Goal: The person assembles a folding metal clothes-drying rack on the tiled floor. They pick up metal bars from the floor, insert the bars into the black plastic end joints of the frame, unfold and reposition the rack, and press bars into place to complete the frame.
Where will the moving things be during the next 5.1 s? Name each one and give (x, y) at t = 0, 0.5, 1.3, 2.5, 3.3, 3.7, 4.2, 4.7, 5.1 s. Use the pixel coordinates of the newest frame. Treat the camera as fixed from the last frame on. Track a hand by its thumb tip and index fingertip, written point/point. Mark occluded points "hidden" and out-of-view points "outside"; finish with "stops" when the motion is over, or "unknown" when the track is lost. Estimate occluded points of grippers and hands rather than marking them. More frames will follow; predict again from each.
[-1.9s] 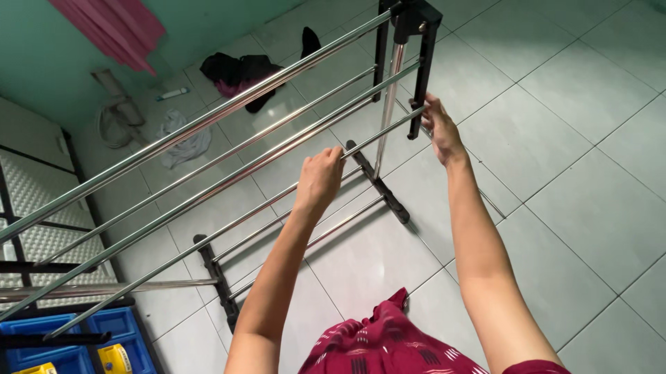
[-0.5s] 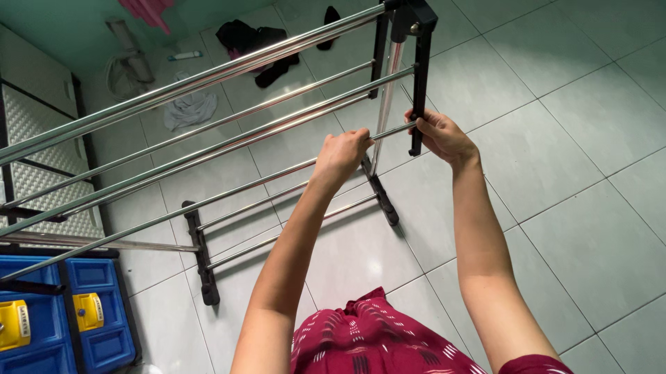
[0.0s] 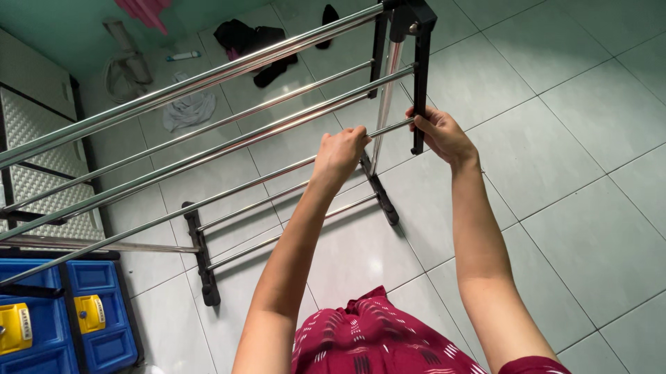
folding metal drying rack: (234, 149) (236, 147) (233, 151) (190, 162) (161, 173) (188, 172) (179, 176) (237, 144) (251, 143)
left hand: (369, 138)/(360, 142) (371, 138)/(362, 141) (361, 143)/(350, 144) (55, 296)/(12, 288) (2, 288)/outside (9, 285)/outside (272, 169)/(255, 143) (356, 99)/(337, 105) (348, 103)/(332, 101)
right hand: (415, 120)/(409, 116) (411, 120)/(409, 112) (430, 116)/(413, 104) (102, 255)/(96, 251) (22, 243)/outside (33, 248)/(15, 236) (361, 135)/(380, 116) (430, 85)/(429, 60) (426, 88)/(426, 61)

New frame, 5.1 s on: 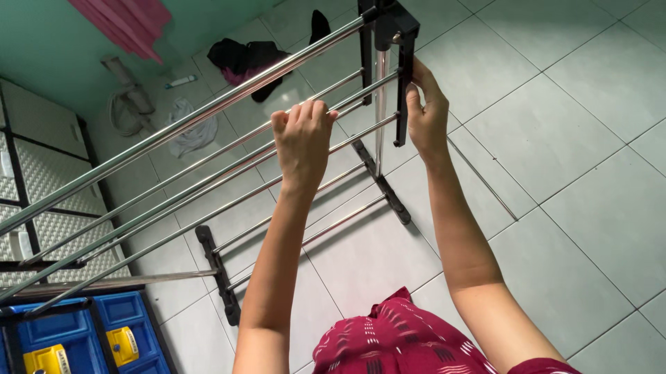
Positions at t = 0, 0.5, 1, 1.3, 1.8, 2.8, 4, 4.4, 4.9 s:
folding metal drying rack: (245, 163) (222, 186) (168, 220) (166, 214) (181, 205) (238, 175) (241, 175) (259, 148) (259, 148)
left hand: (337, 112)/(320, 112) (168, 233)/(134, 225) outside outside (22, 328)/outside (233, 210)/(213, 200) (319, 135)/(306, 137) (402, 172)/(397, 136) (445, 216)/(445, 196)
right hand: (415, 85)/(411, 58) (314, 149)/(317, 122) (80, 287)/(38, 281) (57, 283)/(52, 281) (59, 277)/(60, 272) (434, 103)/(441, 76) (410, 108)/(418, 79) (436, 143)/(459, 119) (471, 205)/(479, 197)

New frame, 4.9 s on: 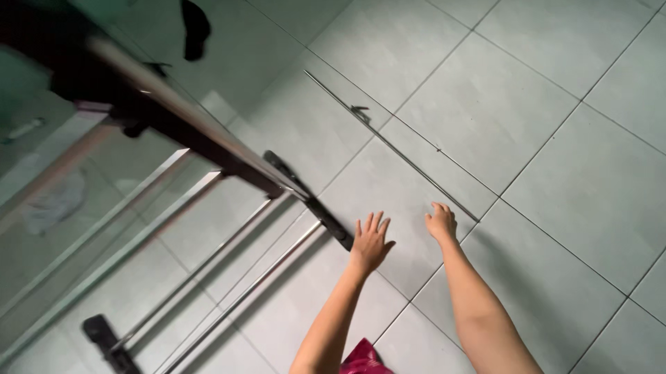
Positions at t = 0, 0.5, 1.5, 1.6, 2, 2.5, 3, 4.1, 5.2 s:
folding metal drying rack: (156, 197) (156, 197) (156, 197) (156, 197) (156, 197) (156, 197) outside outside outside
chrome metal bar: (389, 144) (363, 131) (260, 268) (245, 314) outside outside outside outside outside
left hand: (395, 244)/(387, 218) (388, 239)/(384, 222) outside outside outside outside outside outside outside
right hand: (425, 210)/(432, 196) (422, 205)/(424, 198) outside outside outside outside outside outside outside

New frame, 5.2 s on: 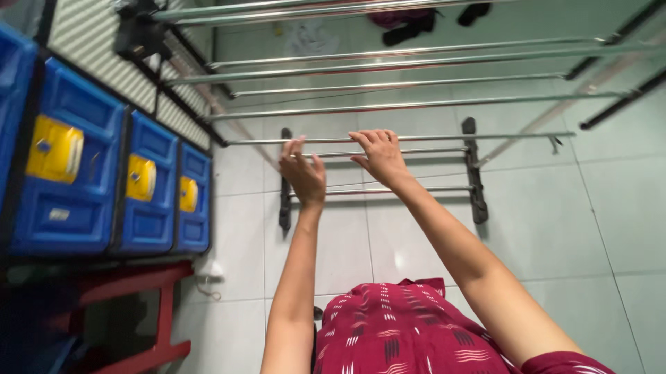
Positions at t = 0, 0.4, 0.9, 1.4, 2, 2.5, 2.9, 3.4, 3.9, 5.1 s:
folding metal drying rack: (401, 68) (401, 68) (407, 62) (405, 59) (409, 62) (411, 63) (409, 66) (404, 67) (400, 68) (378, 71)
chrome metal bar: (401, 138) (404, 129) (385, 138) (383, 136) (384, 138) (385, 135) (382, 133) (381, 134) (381, 133) (368, 129)
left hand: (314, 154)/(301, 137) (474, 154)/(487, 136) (521, 143)/(520, 133) (524, 137)/(521, 135) (525, 140)/(518, 137) (519, 136)/(515, 135) (517, 136)/(514, 134) (520, 134)/(516, 133) (519, 134)/(517, 134) (515, 131)/(509, 132)
right hand: (352, 156)/(352, 133) (554, 146)/(571, 138) (557, 125)/(563, 117) (561, 130)/(560, 125) (561, 138)/(557, 130) (558, 132)/(556, 131) (571, 130)/(561, 120) (569, 130)/(562, 122) (561, 131)/(560, 124) (547, 145)/(557, 122)

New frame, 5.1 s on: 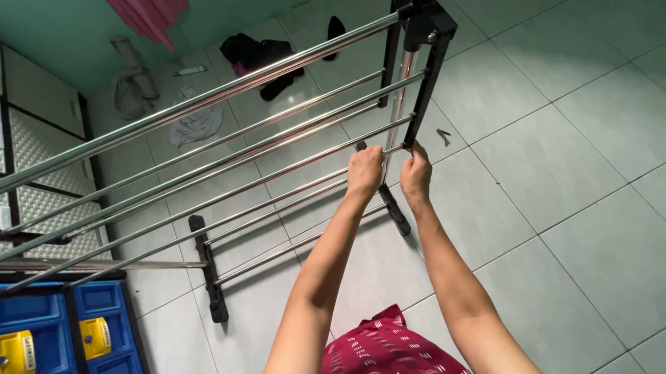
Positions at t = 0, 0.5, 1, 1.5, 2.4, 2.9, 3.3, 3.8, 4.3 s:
folding metal drying rack: (229, 159) (227, 153) (227, 153) (229, 163) hidden outside outside outside outside
chrome metal bar: (250, 210) (255, 207) (255, 207) (279, 228) outside outside (100, 344) stops
left hand: (382, 156)/(378, 158) (380, 174)/(372, 153) (235, 258)/(242, 228) (244, 267)/(227, 242) outside outside outside outside outside
right hand: (413, 158)/(410, 136) (389, 175)/(411, 156) (283, 207)/(292, 189) (281, 230)/(282, 222) outside outside outside outside outside

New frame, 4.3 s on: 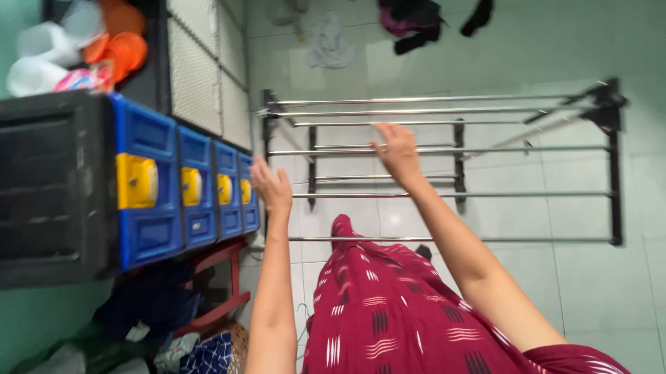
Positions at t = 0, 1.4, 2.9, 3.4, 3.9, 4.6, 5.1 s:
folding metal drying rack: (432, 149) (424, 136) (414, 133) (414, 133) (405, 135) (406, 136) (424, 142)
chrome metal bar: (442, 194) (442, 194) (442, 194) (442, 194) (442, 194) (410, 219) (416, 187)
chrome metal bar: (437, 240) (437, 240) (437, 240) (437, 240) (437, 240) (410, 266) (426, 207)
left hand: (282, 169)/(263, 155) (433, 137)/(429, 123) (421, 130)/(413, 115) (414, 172)/(402, 147) (371, 245)/(360, 231) (372, 271)/(367, 256) (415, 176)/(415, 156)
right hand: (375, 144)/(379, 126) (476, 98)/(472, 91) (450, 98)/(457, 72) (471, 152)/(480, 124) (490, 228)/(495, 211) (484, 225)/(481, 220) (480, 186)/(474, 185)

